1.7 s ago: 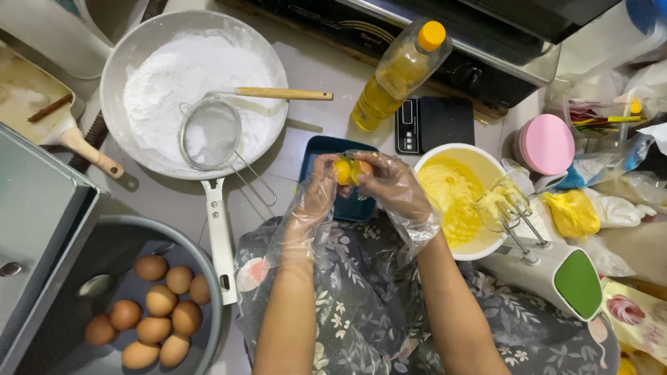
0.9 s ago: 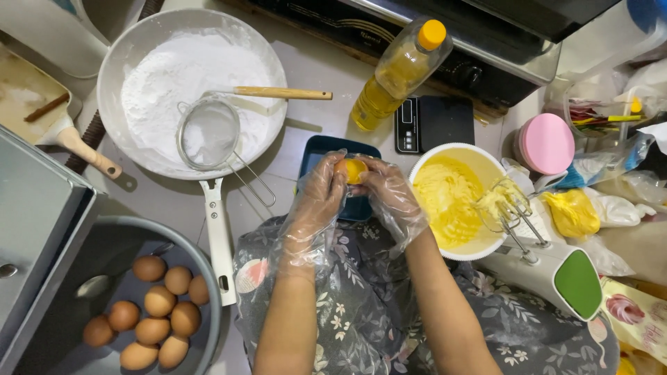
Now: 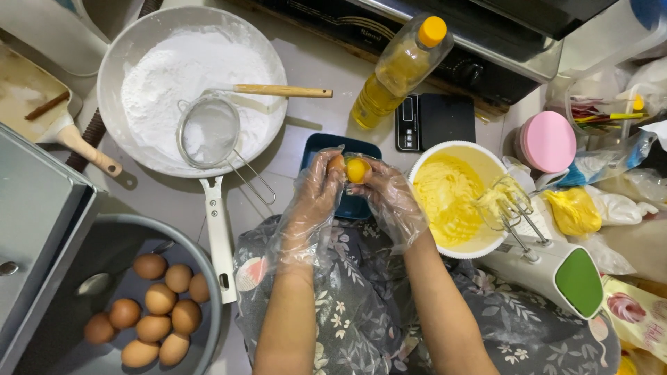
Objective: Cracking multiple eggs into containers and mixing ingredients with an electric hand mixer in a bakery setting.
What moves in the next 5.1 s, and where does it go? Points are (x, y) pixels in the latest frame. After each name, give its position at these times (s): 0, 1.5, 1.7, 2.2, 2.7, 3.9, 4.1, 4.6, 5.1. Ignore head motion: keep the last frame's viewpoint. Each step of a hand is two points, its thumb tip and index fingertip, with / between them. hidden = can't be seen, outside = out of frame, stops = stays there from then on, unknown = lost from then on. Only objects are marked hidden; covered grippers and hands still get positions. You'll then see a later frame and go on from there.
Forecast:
brown eggshell half: (359, 171) (364, 169) (364, 170) (363, 173) (358, 172) (365, 167) (368, 164) (380, 162) (382, 158)
left hand: (339, 176)/(344, 156) (336, 167)/(337, 153) (334, 168)/(335, 152) (331, 166)/(335, 149) (344, 171)/(347, 149) (338, 163)/(347, 148) (337, 161)/(346, 146) stops
right hand: (360, 168)/(356, 157) (363, 176)/(361, 152) (366, 175)/(361, 154) (365, 179)/(358, 157) (363, 174)/(359, 156) (369, 169)/(366, 148) (374, 170)/(370, 149) (388, 170)/(384, 146) (386, 170)/(381, 144)

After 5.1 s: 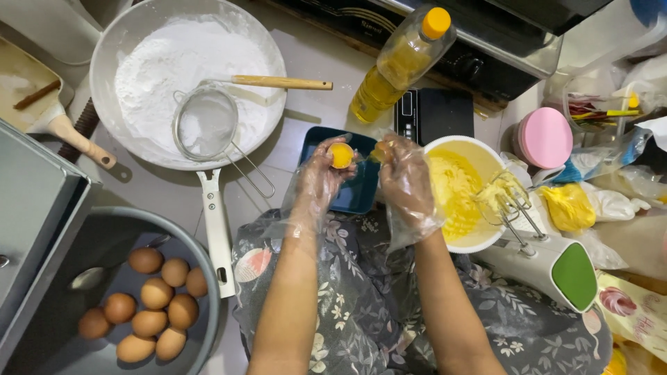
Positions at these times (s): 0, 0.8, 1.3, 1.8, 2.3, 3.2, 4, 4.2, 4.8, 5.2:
brown eggshell half: (340, 155) (337, 158) (332, 157) (338, 158) (348, 160) (332, 156) (335, 160) (338, 161) (337, 165) (327, 173)
brown eggshell half: (382, 152) (382, 150) (370, 168) (369, 166) (361, 162) (367, 165) (402, 170) (460, 176) (458, 190) (369, 179)
left hand: (332, 154)/(340, 139) (328, 156)/(338, 138) (321, 152)/(329, 136) (329, 155)/(336, 139) (355, 168)/(354, 150) (325, 155)/(329, 140) (331, 154)/(335, 144) (335, 156)/(339, 146) (334, 160)/(337, 152) (320, 163)/(323, 155)
right hand: (387, 164)/(381, 138) (389, 162)/(386, 134) (376, 171)/(377, 146) (374, 170)/(375, 148) (358, 165)/(355, 151) (384, 157)/(369, 152) (419, 178)/(411, 154) (449, 186)/(466, 168) (475, 190)/(462, 184) (381, 177)/(369, 176)

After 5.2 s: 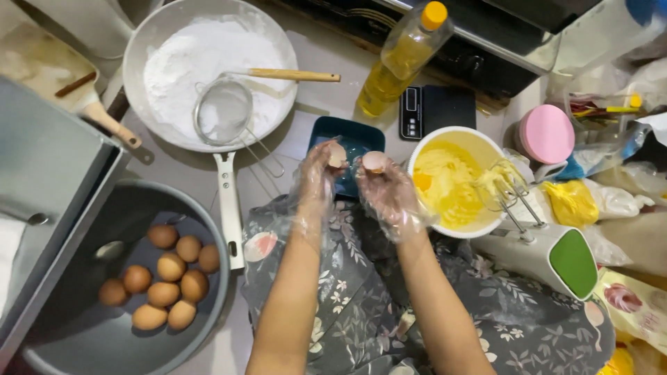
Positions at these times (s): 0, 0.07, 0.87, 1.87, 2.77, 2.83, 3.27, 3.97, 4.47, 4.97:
brown eggshell half: (336, 156) (336, 156) (263, 205) (133, 254) stops
brown eggshell half: (374, 161) (377, 161) (299, 186) (132, 252) stops
glossy brown egg: (135, 279) (135, 279) (135, 279) hidden hidden hidden (116, 294) (126, 277) (109, 300) (108, 306)
left hand: (329, 146)/(332, 140) (327, 148)/(331, 141) (237, 221)/(236, 206) (50, 316)/(60, 307) (124, 281)/(119, 280) (119, 287)/(117, 280) (115, 299)/(107, 290) (105, 299)/(94, 284) (101, 309)/(97, 308) (99, 315)/(100, 310)
right hand: (385, 160)/(375, 160) (388, 158)/(378, 160) (305, 189)/(294, 192) (141, 259)/(140, 243) (163, 239)/(145, 237) (165, 238)/(146, 237) (174, 232)/(153, 232) (128, 279)/(128, 259) (142, 260)/(143, 253) (138, 263)/(139, 256)

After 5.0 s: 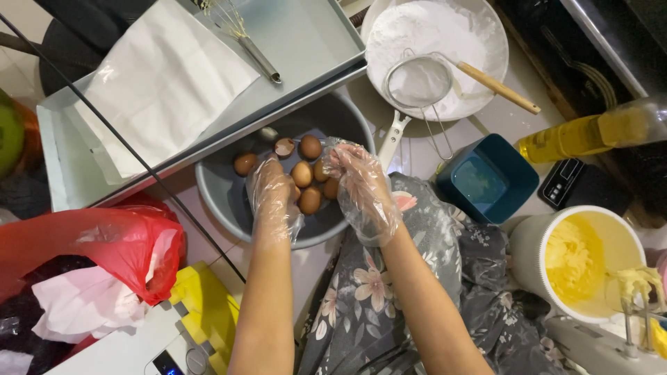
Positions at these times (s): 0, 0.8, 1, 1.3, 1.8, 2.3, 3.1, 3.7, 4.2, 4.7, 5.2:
brown egg: (310, 147) (310, 147) (310, 147) (310, 147) (307, 142) (311, 142) (403, 156) (535, 232) (510, 210) (493, 207) (549, 212)
square teal container: (489, 179) (489, 179) (489, 179) (489, 179) (489, 179) (489, 179) (489, 179) (501, 176) (523, 149) stops
left hand: (288, 170)/(283, 168) (289, 172)/(272, 161) (289, 169)/(277, 152) (293, 171)/(280, 155) (321, 151)/(314, 132) (315, 124)/(319, 134) (378, 156)/(382, 139) (497, 183)/(498, 188) (515, 166)/(508, 165) (511, 162)/(500, 158) (520, 197)/(522, 191)
right hand: (340, 151)/(338, 147) (341, 150)/(338, 146) (341, 150)/(338, 146) (343, 149)/(341, 143) (355, 143)/(356, 138) (352, 145)/(353, 139) (425, 161)/(409, 145) (557, 236)/(549, 224) (502, 206)/(522, 202) (482, 207)/(506, 196) (575, 217)/(564, 204)

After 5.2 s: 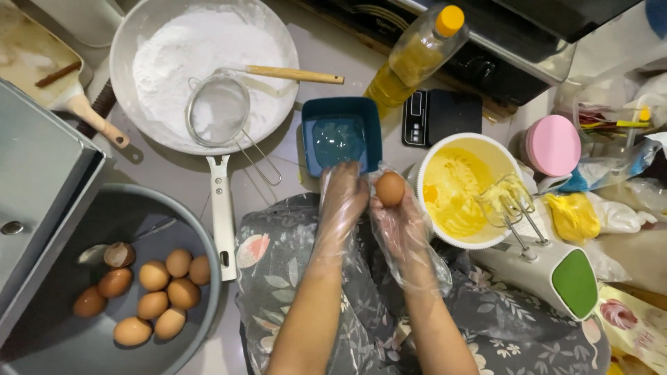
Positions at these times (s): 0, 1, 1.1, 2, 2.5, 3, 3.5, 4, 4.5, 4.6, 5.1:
brown egg: (390, 189) (367, 184) (365, 184) (363, 182) (361, 179) (360, 177) (361, 176) (358, 175) stops
square teal container: (342, 136) (345, 175) stops
left hand: (364, 183)/(364, 175) (367, 200)/(370, 174) (367, 194)/(367, 172) (373, 176)/(368, 180) (360, 194)/(356, 167) (366, 203)/(363, 188) (359, 203)/(359, 178) (352, 182)/(353, 168) (342, 184)/(347, 169) stops
right hand: (409, 186)/(397, 174) (370, 179)/(365, 170) (368, 184)/(361, 170) (353, 174)/(347, 164) (348, 175)/(342, 165) (352, 173)/(345, 166) (356, 176)/(350, 169) (362, 174)/(356, 162) (360, 169)/(358, 154) stops

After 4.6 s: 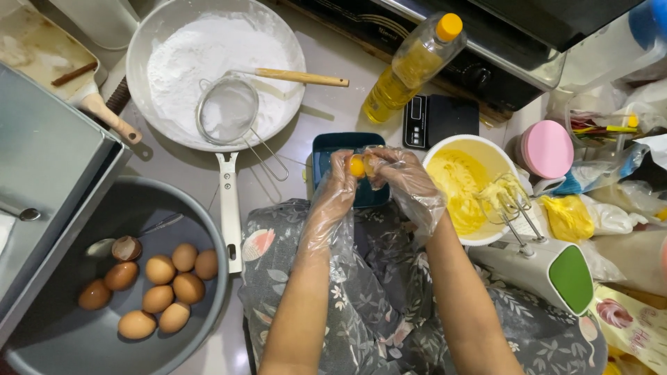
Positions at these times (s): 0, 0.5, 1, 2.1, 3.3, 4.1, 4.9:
left hand: (351, 174)/(351, 161) (351, 173)/(352, 157) (357, 170)/(355, 149) (343, 175)/(338, 142) (360, 176)/(352, 147) (343, 163)/(348, 151) (344, 161)/(345, 148)
right hand: (363, 162)/(360, 146) (362, 160)/(361, 147) (369, 165)/(364, 145) (359, 173)/(355, 151) (369, 171)/(366, 147) (371, 161)/(376, 142) (371, 163)/(372, 148)

